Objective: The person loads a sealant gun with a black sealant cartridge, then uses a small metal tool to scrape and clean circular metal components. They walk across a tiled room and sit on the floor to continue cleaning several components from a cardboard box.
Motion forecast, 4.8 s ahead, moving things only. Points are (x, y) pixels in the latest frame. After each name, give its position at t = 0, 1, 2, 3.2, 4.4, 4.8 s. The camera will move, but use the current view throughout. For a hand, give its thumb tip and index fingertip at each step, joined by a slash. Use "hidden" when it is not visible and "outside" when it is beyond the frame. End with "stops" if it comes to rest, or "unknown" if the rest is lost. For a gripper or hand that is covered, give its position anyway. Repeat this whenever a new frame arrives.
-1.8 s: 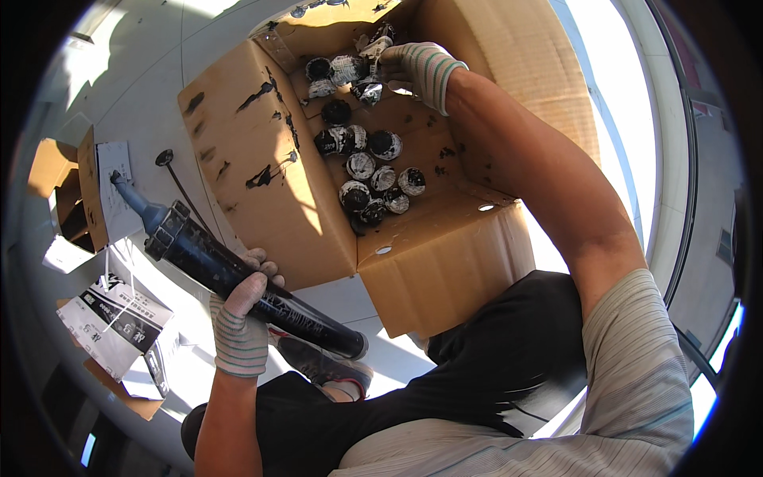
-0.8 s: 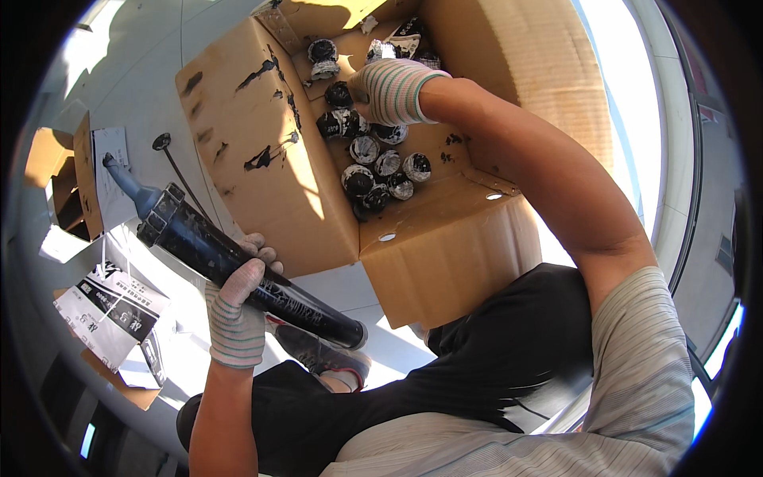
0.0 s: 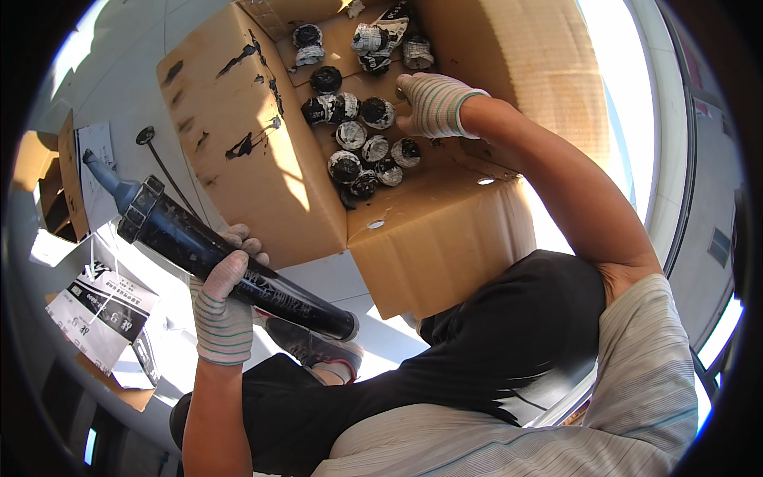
black-smeared foil sealant cartridge: (377, 112) (374, 95) (366, 57) (404, 116) (421, 85) (421, 85)
right hand: (403, 122)/(407, 97) (367, 118)/(387, 91) (412, 20)/(347, 52) (402, 99)/(411, 83) (344, 127)/(351, 118) (351, 127)/(344, 124)

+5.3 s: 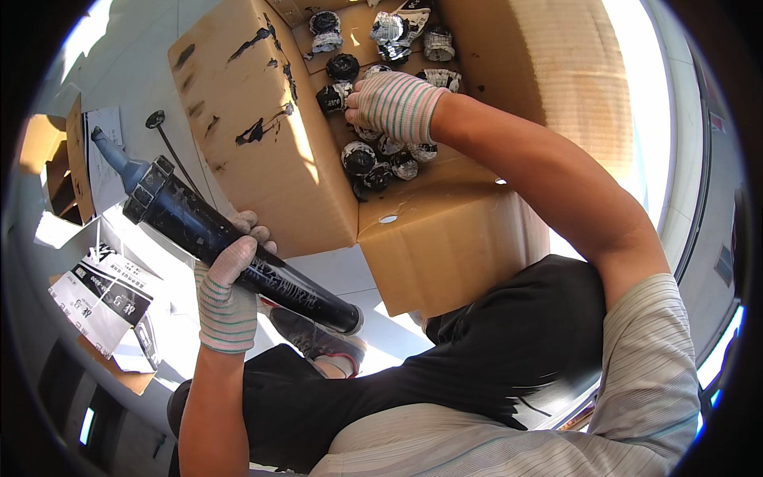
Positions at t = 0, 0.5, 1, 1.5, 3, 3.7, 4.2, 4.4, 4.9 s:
silver foil sealant cartridge: (358, 159) (358, 159) (358, 159) (358, 159) (358, 159) (359, 155) (357, 114) (354, 85) (379, 33)
small squashed foil sealant cartridge: (367, 130) (370, 126) (377, 125) (381, 123) (441, 125) stops
right hand: (376, 120)/(360, 115) (375, 113)/(366, 114) (383, 110)/(368, 110) (396, 110)/(386, 107) (447, 114)/(449, 106) (384, 166)/(351, 133) (361, 132)/(361, 89) (367, 79)/(357, 75) outside/(354, 14)

